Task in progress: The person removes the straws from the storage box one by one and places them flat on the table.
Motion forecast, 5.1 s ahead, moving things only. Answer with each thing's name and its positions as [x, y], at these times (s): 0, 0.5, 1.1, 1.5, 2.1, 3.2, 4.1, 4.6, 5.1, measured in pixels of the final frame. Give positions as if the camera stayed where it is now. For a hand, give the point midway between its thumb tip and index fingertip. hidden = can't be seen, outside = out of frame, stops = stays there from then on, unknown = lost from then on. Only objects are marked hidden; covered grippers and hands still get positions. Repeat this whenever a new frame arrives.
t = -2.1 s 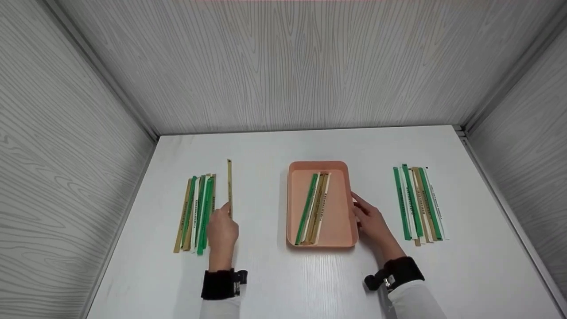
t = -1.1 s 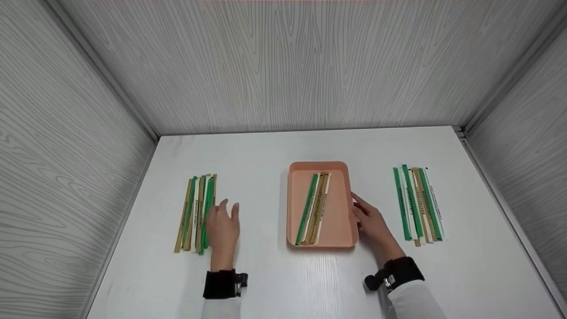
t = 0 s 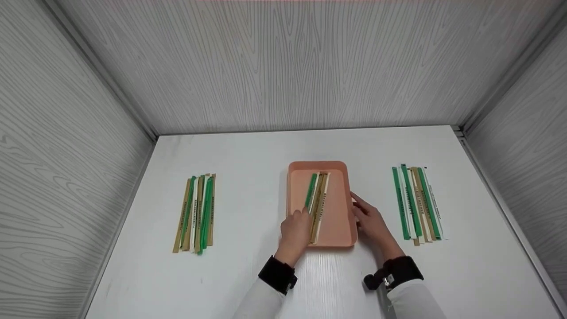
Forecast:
green paper-wrapped straw: [307, 208] [304, 208] [304, 206] [294, 198] [236, 198] [204, 211] stops
left hand: [301, 217] [303, 223] [301, 216] [287, 206] [231, 209] [231, 199] [301, 216] stops

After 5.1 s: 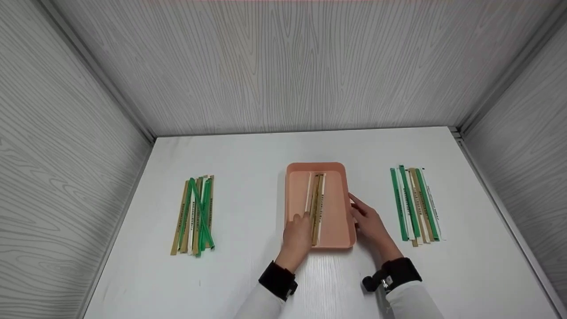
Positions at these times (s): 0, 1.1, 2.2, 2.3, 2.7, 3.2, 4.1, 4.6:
white paper-wrapped straw: [307, 206] [272, 192] [210, 211] stops
left hand: [302, 219] [266, 209] [204, 221] [204, 221] [210, 217] [267, 204] [301, 217] [303, 224]

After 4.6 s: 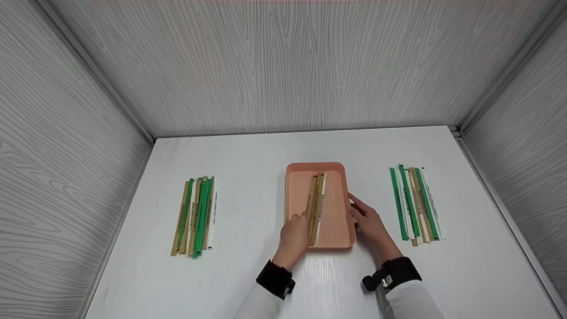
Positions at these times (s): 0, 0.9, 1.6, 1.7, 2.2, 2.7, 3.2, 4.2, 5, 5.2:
brown paper-wrapped straw: [310, 209] [299, 192] [231, 197] [223, 201] [197, 212] stops
brown paper-wrapped straw: [315, 209] [315, 209] [315, 209] [315, 209] [315, 209] [315, 209] [315, 209] [315, 208] [307, 203] [298, 191]
left hand: [303, 225] [289, 210] [224, 214] [216, 216] [194, 224] [215, 213] [284, 208] [303, 221] [300, 216] [289, 212]

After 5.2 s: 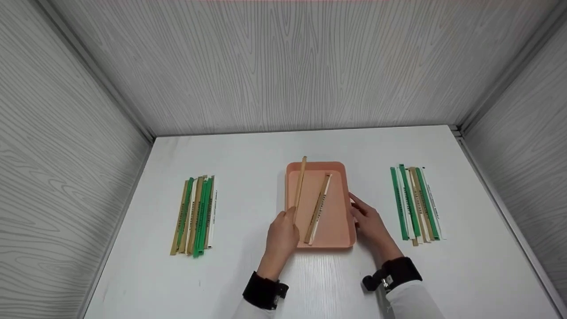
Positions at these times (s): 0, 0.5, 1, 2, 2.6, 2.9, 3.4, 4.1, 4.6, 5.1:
brown paper-wrapped straw: [299, 191] [250, 191] [206, 204] [211, 210] stops
brown paper-wrapped straw: [317, 208] [317, 208] [317, 208] [317, 208] [317, 208] [317, 208] [317, 208] [314, 207] [310, 203] [272, 185]
left hand: [289, 212] [244, 212] [203, 218] [216, 212] [295, 209] [307, 214] [305, 219] [303, 220] [299, 214] [264, 204]

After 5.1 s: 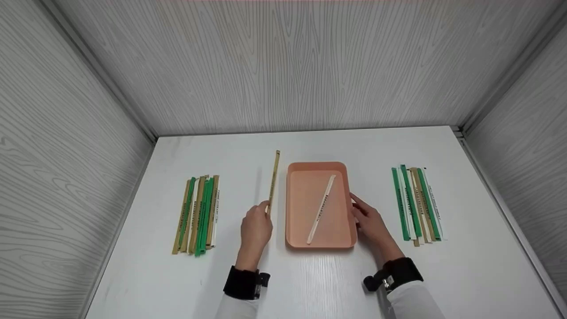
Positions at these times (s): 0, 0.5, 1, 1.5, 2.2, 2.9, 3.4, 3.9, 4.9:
brown paper-wrapped straw: [273, 185] [226, 197] [202, 207] [201, 212] stops
white paper-wrapped straw: [322, 209] [322, 209] [322, 209] [322, 209] [322, 209] [321, 209] [317, 205] [316, 203] [245, 193]
left hand: [265, 204] [218, 214] [195, 221] [203, 217] [287, 213] [311, 222] [309, 223] [305, 217] [237, 215]

